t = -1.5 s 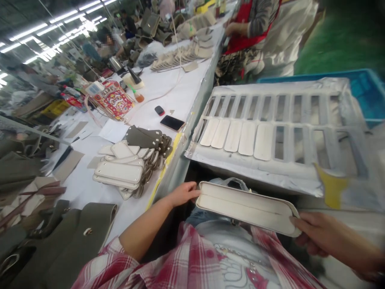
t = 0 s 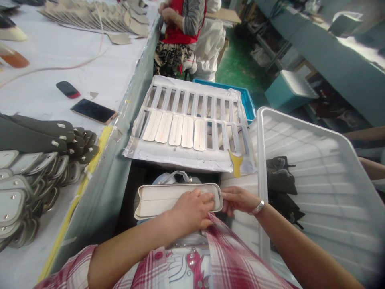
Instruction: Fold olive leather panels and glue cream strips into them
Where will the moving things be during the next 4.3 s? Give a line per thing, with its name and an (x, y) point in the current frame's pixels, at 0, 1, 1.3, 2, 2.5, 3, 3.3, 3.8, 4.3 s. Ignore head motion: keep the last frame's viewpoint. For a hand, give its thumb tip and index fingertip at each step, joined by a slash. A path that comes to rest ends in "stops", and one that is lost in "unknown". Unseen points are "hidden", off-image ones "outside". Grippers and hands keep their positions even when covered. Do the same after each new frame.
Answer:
olive leather panel with cream strip: (177, 201) (185, 199) (185, 202) (185, 202) (186, 205) (186, 207) (186, 205) (182, 205) (181, 205)
left hand: (213, 224)/(213, 207) (134, 187)/(130, 190) (143, 200)/(135, 199) (193, 192)/(202, 184) (198, 191)/(204, 191) (195, 198)/(201, 191) (194, 195)/(200, 191) (165, 195)/(181, 188) (160, 194)/(171, 189)
right hand: (221, 195)/(221, 202) (211, 195)/(224, 203) (210, 196)/(224, 204) (218, 189)/(213, 182) (212, 190)/(213, 193) (212, 193)/(213, 195) (206, 188)/(214, 190) (197, 189)/(188, 189) (175, 188)/(168, 193)

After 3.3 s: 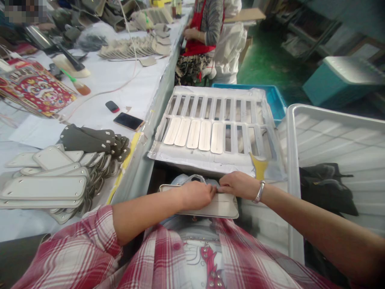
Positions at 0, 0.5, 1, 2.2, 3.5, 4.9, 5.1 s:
olive leather panel with cream strip: (199, 204) (195, 203) (193, 203) (196, 199) (195, 201) (193, 194) (193, 194)
left hand: (207, 195)/(213, 192) (180, 192)/(194, 188) (175, 191)/(185, 188) (159, 191)/(169, 186) (213, 219)/(213, 218) (197, 205)/(195, 206) (197, 206)/(196, 206)
right hand: (218, 190)/(227, 192) (209, 189)/(201, 189) (188, 186)/(182, 191) (190, 186)/(185, 191) (232, 218)/(229, 218) (210, 203)/(206, 215) (206, 204)/(202, 216)

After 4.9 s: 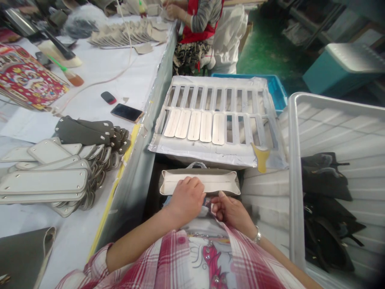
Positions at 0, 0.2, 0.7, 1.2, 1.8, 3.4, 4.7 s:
olive leather panel with cream strip: (200, 182) (199, 182) (198, 182) (196, 183) (194, 183) (199, 179) (207, 186)
left hand: (204, 192)/(201, 193) (204, 193)/(203, 194) (199, 193)/(195, 187) (188, 191)/(187, 189) (178, 192)/(175, 188) (165, 187)/(166, 191) (231, 179)/(241, 176)
right hand: (217, 190)/(213, 202) (214, 191)/(209, 203) (204, 190)/(199, 202) (196, 189)/(192, 201) (186, 189)/(182, 202) (192, 184)/(186, 202) (262, 154)/(260, 157)

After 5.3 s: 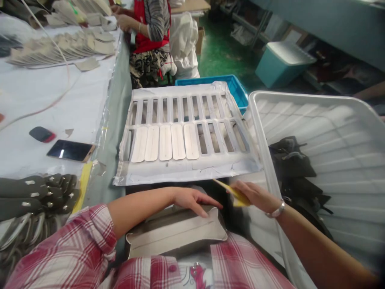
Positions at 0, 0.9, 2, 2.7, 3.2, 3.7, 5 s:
olive leather panel with cream strip: (176, 233) (174, 234) (179, 240) (185, 239) (181, 245) (179, 246) (168, 239)
yellow plastic scraper: (236, 194) (220, 204) (231, 215) (278, 275) (266, 266) (257, 261) (223, 240)
left hand: (207, 220)/(222, 208) (202, 195)/(205, 213) (204, 208)/(204, 207) (227, 256)/(218, 206) (222, 246)/(218, 205) (215, 239)/(221, 206) (200, 240)/(207, 208)
right hand: (230, 181)/(231, 194) (203, 195)/(213, 199) (220, 189)/(224, 199) (252, 243)/(239, 238) (245, 248)/(237, 239) (229, 238)/(234, 240) (211, 224)/(216, 229)

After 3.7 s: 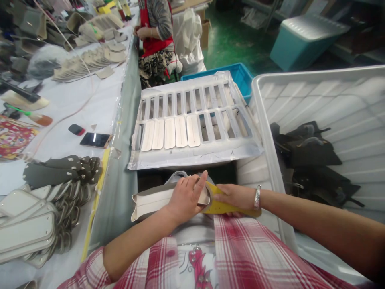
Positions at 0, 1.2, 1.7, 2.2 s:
olive leather panel with cream strip: (171, 201) (164, 197) (166, 200) (168, 201)
yellow plastic scraper: (226, 203) (208, 196) (233, 177) hidden
left hand: (204, 201)/(206, 172) (191, 202)/(195, 173) (192, 210)/(197, 183) (194, 210)/(197, 182)
right hand: (212, 197)/(218, 200) (200, 189)/(205, 194) (221, 176)/(222, 172) unknown

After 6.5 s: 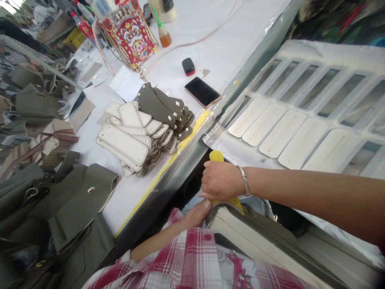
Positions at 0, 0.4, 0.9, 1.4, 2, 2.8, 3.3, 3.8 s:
olive leather panel with cream strip: (265, 245) (264, 247) (272, 256) (262, 261) (257, 264) (265, 270) (267, 271) (267, 277)
yellow plastic scraper: (223, 183) (227, 186) (239, 200) (297, 251) outside outside outside (194, 257)
left hand: (211, 200)/(220, 201) (213, 199)/(223, 196) (218, 201)/(227, 197) (213, 196)/(228, 202) (211, 212)/(225, 206) (214, 212)/(221, 204) (215, 210)/(226, 201) (196, 198)/(222, 204)
right hand: (200, 195)/(211, 190) (202, 195)/(214, 191) (212, 192)/(224, 195) (273, 218)/(281, 229) outside/(270, 285) outside (203, 288)/(203, 284) (192, 251)/(189, 256)

